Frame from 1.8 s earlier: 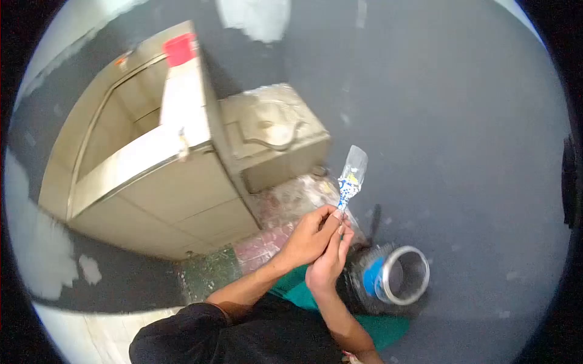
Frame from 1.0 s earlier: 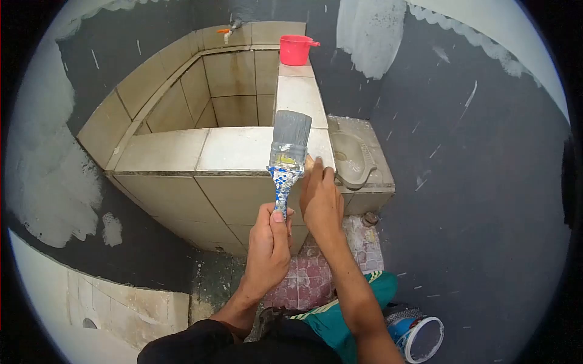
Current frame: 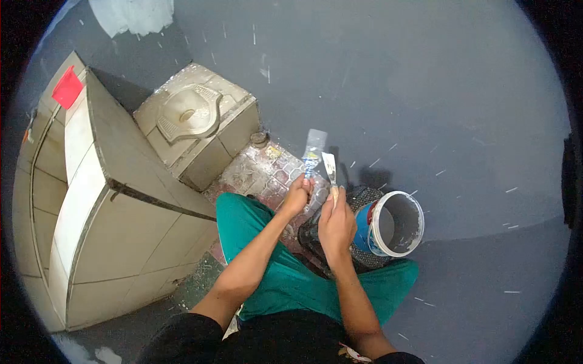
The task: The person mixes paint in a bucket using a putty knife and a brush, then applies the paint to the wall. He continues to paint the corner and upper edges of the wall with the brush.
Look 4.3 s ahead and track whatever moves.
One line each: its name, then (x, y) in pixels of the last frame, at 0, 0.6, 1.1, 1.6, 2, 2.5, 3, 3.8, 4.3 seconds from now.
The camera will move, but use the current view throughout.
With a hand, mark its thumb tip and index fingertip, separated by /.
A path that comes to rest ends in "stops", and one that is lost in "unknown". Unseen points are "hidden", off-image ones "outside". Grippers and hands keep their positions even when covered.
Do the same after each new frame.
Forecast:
blue-handled paint brush: (312, 157) (306, 165) (307, 165) (303, 165) (296, 156) (276, 157) (280, 156) stops
wooden-handled putty knife: (333, 181) (323, 180) (328, 177) (330, 172) (330, 147) (305, 159) (304, 157) (303, 159) (307, 156)
left hand: (309, 176)/(314, 184) (300, 184)/(302, 182) (300, 182)/(302, 187) (295, 179)/(297, 182) (290, 173)/(290, 175) (268, 170)/(276, 176) (278, 175)/(280, 176) (280, 175)/(283, 176) (274, 175)/(277, 176)
right hand: (332, 198)/(340, 190) (322, 197)/(326, 191) (327, 195)/(330, 188) (331, 187)/(333, 182) (331, 157)/(331, 157) (308, 165)/(305, 171) (308, 164)/(309, 162) (304, 170)/(308, 167) (310, 163)/(313, 163)

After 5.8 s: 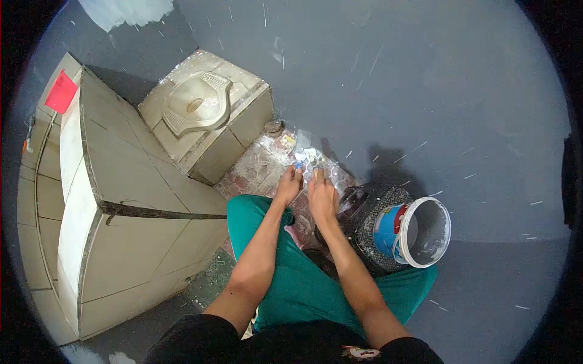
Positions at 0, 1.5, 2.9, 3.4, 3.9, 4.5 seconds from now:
wooden-handled putty knife: (315, 165) (328, 140) (312, 154) (312, 148) (318, 154) (314, 156)
right hand: (312, 178)/(319, 173) (327, 150)/(329, 150) (312, 160)/(317, 162) (309, 152)/(313, 155) (319, 160)/(321, 159) (313, 162)/(317, 164)

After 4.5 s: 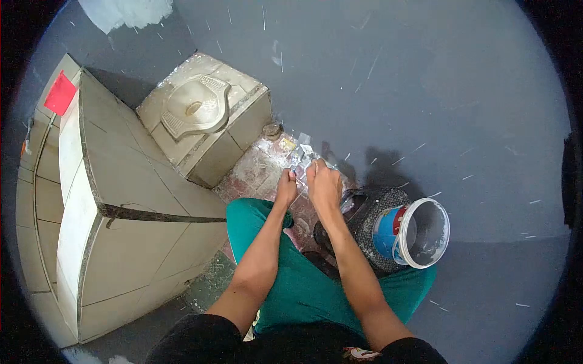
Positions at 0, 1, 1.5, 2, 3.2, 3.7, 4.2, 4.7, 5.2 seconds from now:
wooden-handled putty knife: (313, 159) (314, 153) (315, 136) (324, 154) (316, 152) (317, 143) (329, 148) (322, 156) (320, 142)
left hand: (291, 171)/(292, 173) (289, 172)/(289, 171) (289, 172)/(289, 172) (292, 169)/(298, 177) (288, 171)/(292, 172) (290, 171)/(293, 172) (292, 168)/(299, 175) (297, 169)/(304, 177) (297, 170)/(300, 180)
right hand: (313, 165)/(317, 167) (314, 157)/(318, 159) (316, 143)/(319, 147) (329, 157)/(330, 158) (317, 153)/(321, 157) (319, 144)/(323, 150) (331, 148)/(332, 153) (325, 160)/(328, 161) (320, 147)/(324, 150)

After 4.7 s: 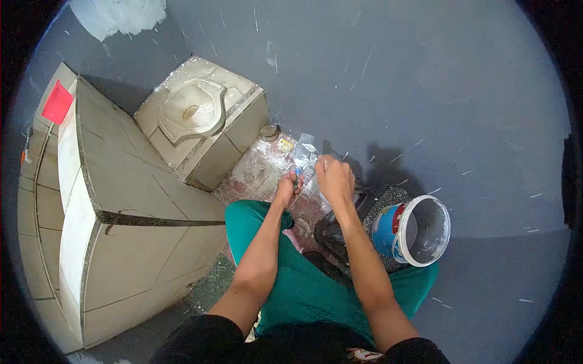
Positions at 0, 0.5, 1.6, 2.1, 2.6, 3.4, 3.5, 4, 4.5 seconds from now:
wooden-handled putty knife: (318, 157) (315, 142) (311, 155) (311, 150) (311, 148) (316, 131) (320, 135) (322, 153) (312, 156)
left hand: (294, 170)/(301, 177) (294, 171)/(298, 180) (290, 170)/(292, 172) (289, 171)/(291, 174) (287, 173)/(289, 174) (290, 172)/(291, 171) (292, 173)/(291, 172) (297, 172)/(296, 171) (296, 171)/(299, 177)
right hand: (321, 160)/(324, 161) (315, 147)/(320, 150) (309, 161)/(314, 163) (312, 154)/(318, 158) (312, 152)/(318, 156) (320, 133)/(325, 139) (325, 135)/(327, 142) (322, 158)/(326, 158) (311, 161)/(315, 165)

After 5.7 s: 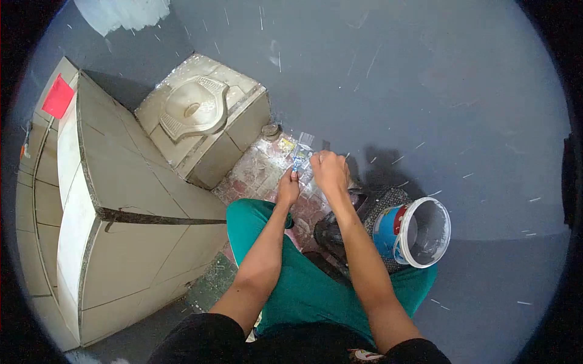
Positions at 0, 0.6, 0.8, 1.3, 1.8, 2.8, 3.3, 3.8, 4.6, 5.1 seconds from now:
wooden-handled putty knife: (313, 153) (316, 147) (315, 145) (323, 138) (308, 160) (330, 135) (329, 155) (315, 160) (320, 155) (325, 153)
right hand: (317, 155)/(321, 161) (319, 145)/(327, 151) (317, 143)/(326, 147) (325, 144)/(329, 148) (305, 169)/(310, 169) (329, 138)/(332, 144) (331, 161)/(333, 162) (315, 169)/(318, 169) (319, 162)/(322, 166) (327, 159)/(328, 162)

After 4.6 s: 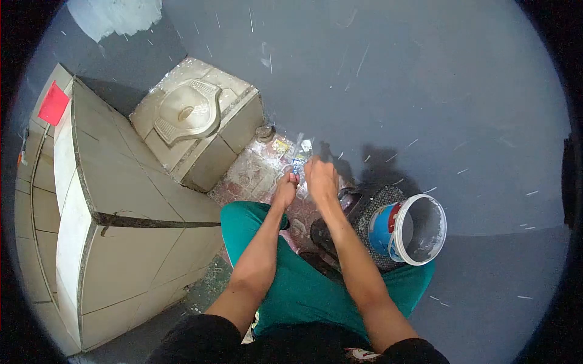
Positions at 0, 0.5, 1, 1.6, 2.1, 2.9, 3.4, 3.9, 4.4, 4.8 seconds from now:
right hand: (311, 162)/(314, 166) (319, 158)/(320, 161) (308, 160)/(312, 165) (323, 157)/(324, 159) (322, 163)/(323, 164) (312, 165)/(316, 167) (310, 164)/(314, 169) (311, 156)/(314, 160) (311, 146)/(319, 149) (312, 146)/(320, 150)

